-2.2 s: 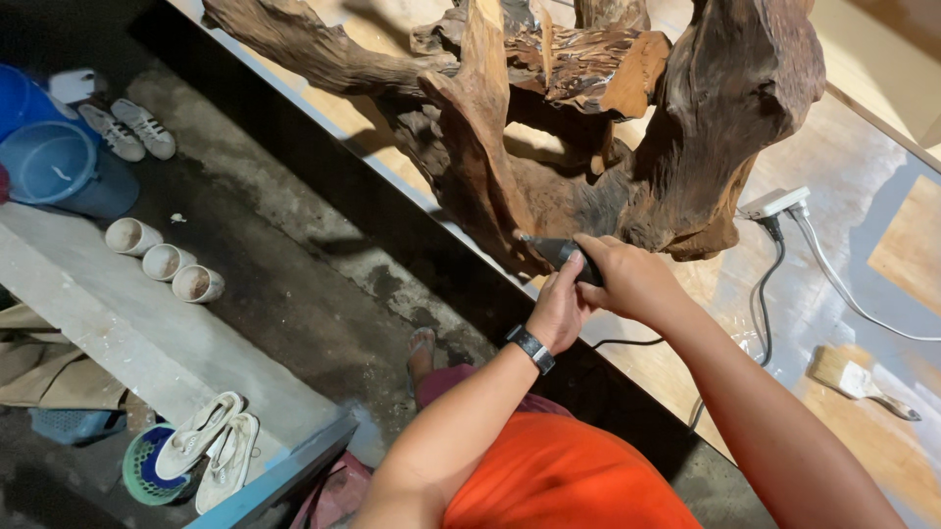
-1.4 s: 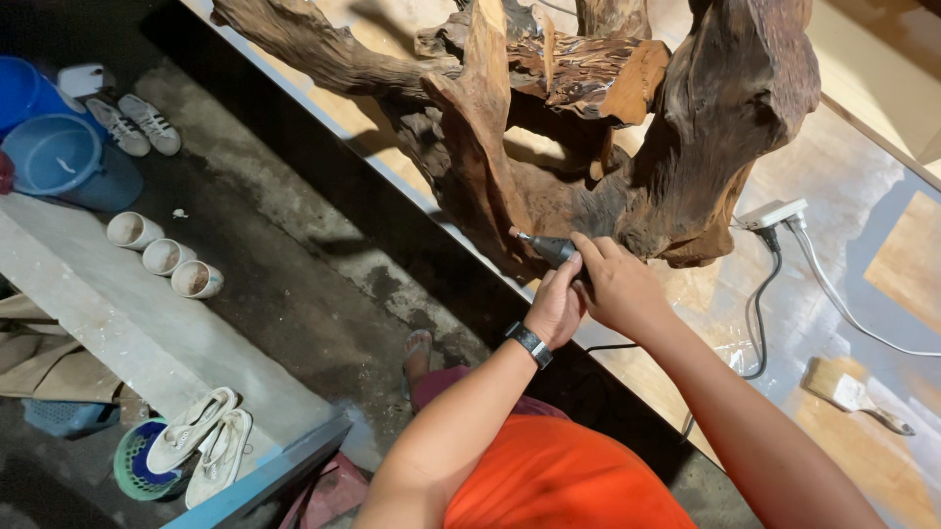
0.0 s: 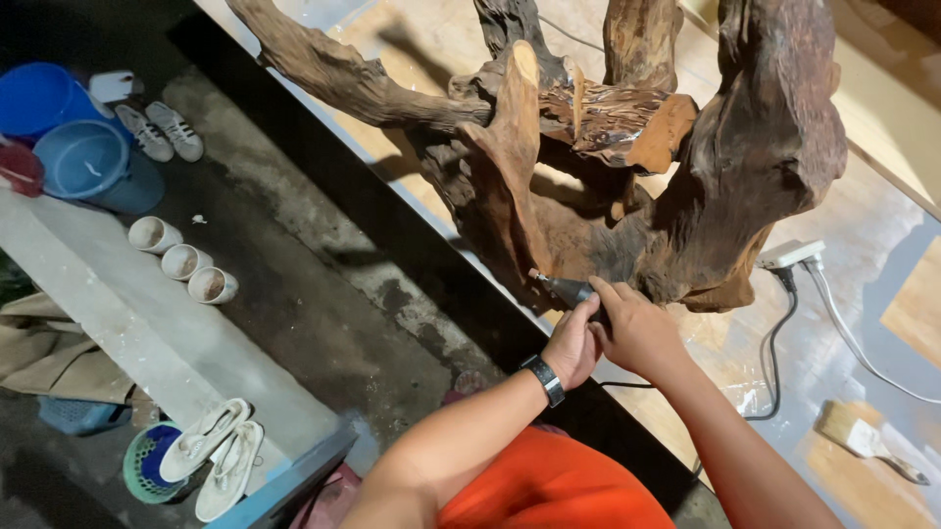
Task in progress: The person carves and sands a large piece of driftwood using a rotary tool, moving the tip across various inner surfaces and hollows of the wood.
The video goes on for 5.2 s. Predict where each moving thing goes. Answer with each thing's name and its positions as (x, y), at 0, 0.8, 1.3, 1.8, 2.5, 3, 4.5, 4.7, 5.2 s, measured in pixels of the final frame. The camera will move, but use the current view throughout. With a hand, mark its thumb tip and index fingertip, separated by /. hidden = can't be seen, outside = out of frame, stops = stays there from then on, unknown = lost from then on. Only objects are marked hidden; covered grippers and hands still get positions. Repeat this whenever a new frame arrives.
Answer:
left hand: (601, 293)/(609, 298) (593, 300)/(605, 314) (596, 294)/(603, 313) (594, 294)/(596, 315) (597, 287)/(599, 308) (597, 284)/(602, 304) (594, 295)/(598, 316) stops

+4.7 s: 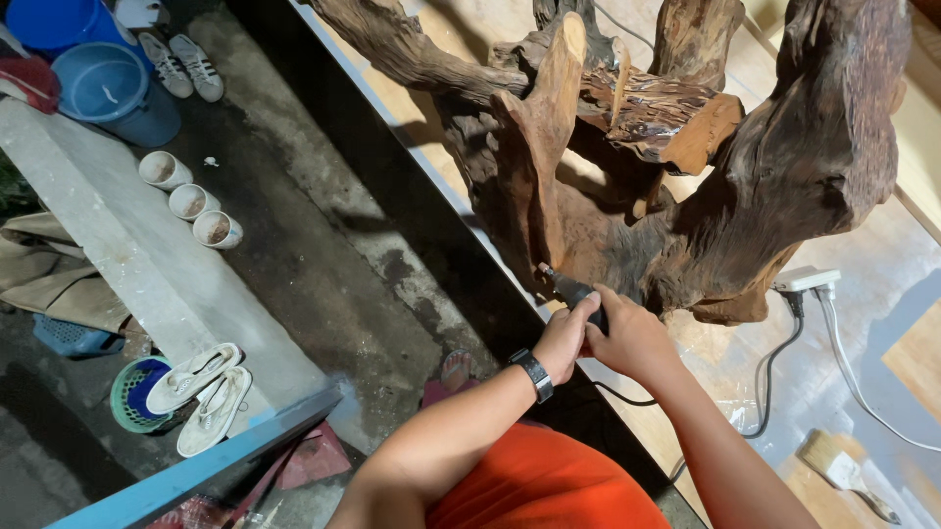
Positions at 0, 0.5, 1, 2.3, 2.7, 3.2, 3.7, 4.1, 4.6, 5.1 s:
dark gray corded rotary tool: (588, 303) (589, 299) (589, 293) (586, 275) (586, 271) (587, 262) (585, 260) (585, 258) (585, 266) (580, 286)
left hand: (600, 297)/(600, 318) (599, 296)/(600, 316) (606, 287)/(605, 310) (606, 267)/(605, 290) (602, 257)/(607, 277) (603, 251)/(607, 272) (600, 249)/(607, 270) (601, 248)/(605, 268) (600, 255)/(603, 275) (592, 283)/(588, 306)
right hand: (590, 327)/(597, 289) (590, 325)/(597, 284) (591, 319)/(597, 277) (587, 303)/(597, 257) (585, 292)/(596, 251) (587, 285)/(598, 242) (585, 286)/(597, 241) (583, 281)/(598, 238) (581, 289)/(596, 247) (576, 313)/(591, 273)

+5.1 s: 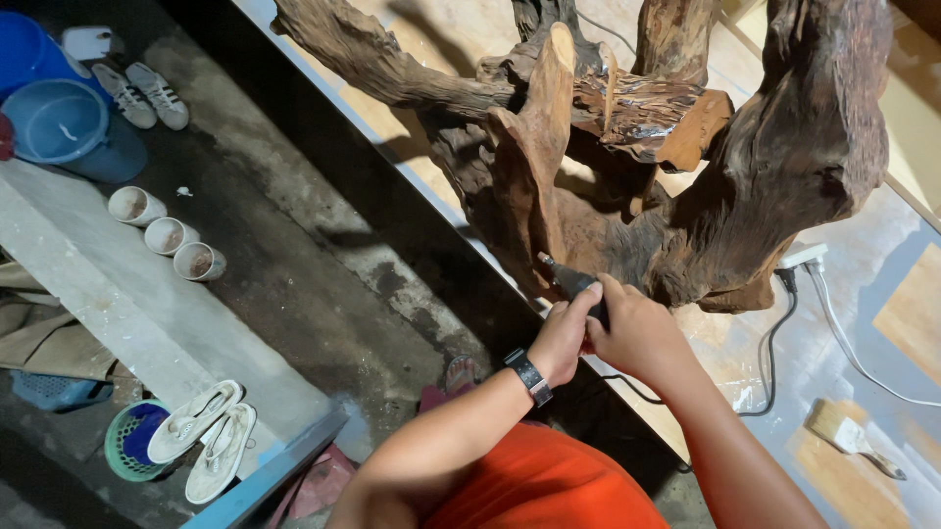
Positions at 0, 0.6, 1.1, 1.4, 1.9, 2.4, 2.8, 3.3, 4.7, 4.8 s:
right hand: (591, 321)/(600, 279) (579, 319)/(593, 274) (577, 317)/(591, 272) (577, 311)/(593, 267) (578, 306)/(596, 262) (576, 317)/(592, 275) (579, 327)/(594, 288) (583, 327)/(596, 290) (602, 331)/(606, 292) (606, 329)/(608, 291)

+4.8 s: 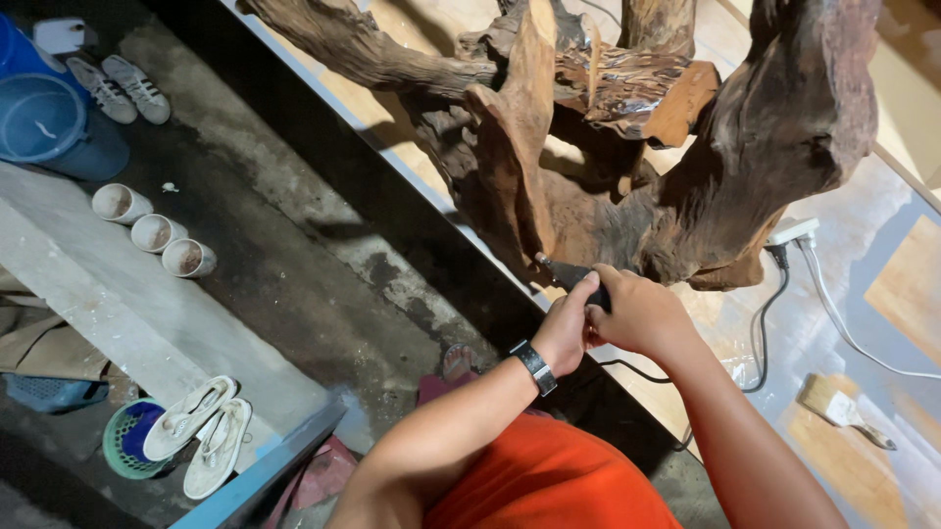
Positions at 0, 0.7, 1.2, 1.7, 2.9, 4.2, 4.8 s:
dark gray corded rotary tool: (587, 284) (596, 273) (593, 265) (598, 264) (602, 256) (552, 320) (528, 324)
left hand: (597, 278)/(602, 302) (598, 263)/(611, 282) (594, 253)/(610, 265) (597, 253)/(610, 267) (601, 241)/(614, 257) (571, 315)/(568, 326) (542, 320)/(532, 317)
right hand: (594, 310)/(596, 271) (605, 297)/(606, 268) (611, 291)/(604, 261) (613, 289)/(603, 253) (619, 281)/(603, 242) (544, 341)/(562, 305) (522, 328)/(536, 313)

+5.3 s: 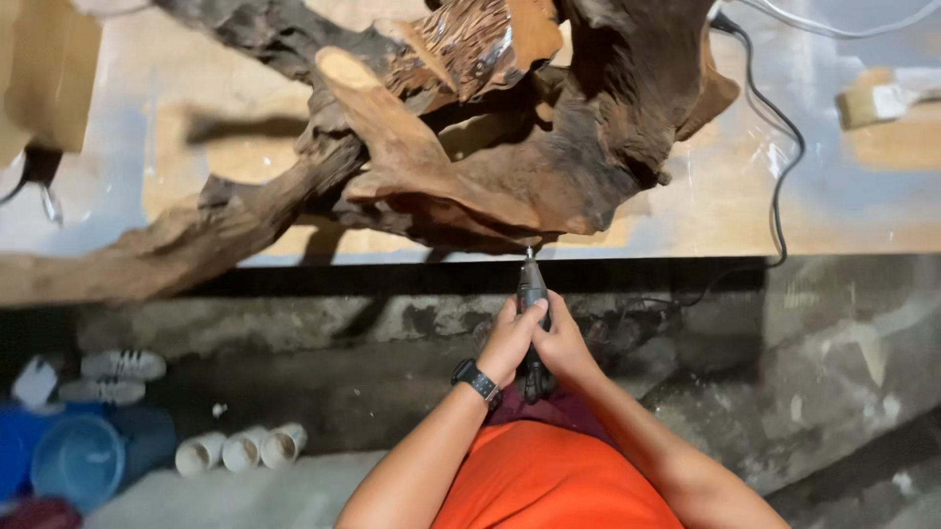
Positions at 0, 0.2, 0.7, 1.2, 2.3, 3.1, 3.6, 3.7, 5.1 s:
dark gray corded rotary tool: (534, 307) (527, 308) (527, 306) (529, 300) (519, 299) (516, 295) (514, 298) (511, 294) (532, 295)
left hand: (545, 300)/(534, 295) (542, 300)/(532, 297) (538, 300)/(531, 294) (536, 299)/(532, 295) (526, 299)/(524, 291) (520, 296)/(515, 294) (518, 297)/(516, 295) (516, 297)/(512, 293) (533, 297)/(532, 296)
right hand: (525, 314)/(535, 288) (520, 315)/(530, 285) (515, 307)/(529, 284) (516, 308)/(534, 286) (509, 314)/(523, 293) (496, 305)/(518, 292) (497, 303)/(516, 294) (494, 304)/(514, 293) (517, 304)/(533, 292)

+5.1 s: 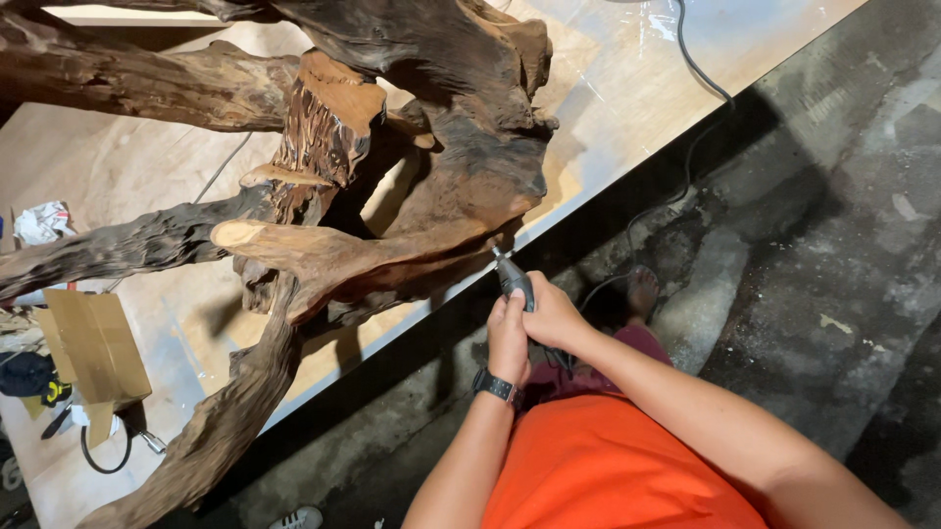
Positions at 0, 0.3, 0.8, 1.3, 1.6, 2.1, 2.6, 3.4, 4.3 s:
left hand: (519, 291)/(522, 289) (521, 290)/(526, 292) (528, 280)/(533, 293) (530, 268)/(535, 286) (525, 278)/(529, 293) (531, 279)/(532, 288) (525, 294)/(518, 290) (517, 302)/(510, 297) (526, 280)/(531, 291)
right hand: (508, 306)/(519, 286) (515, 308)/(522, 284) (530, 304)/(524, 280) (533, 297)/(522, 278) (528, 299)/(519, 278) (533, 300)/(527, 279) (516, 311)/(517, 288) (510, 321)/(508, 296) (532, 306)/(521, 289)

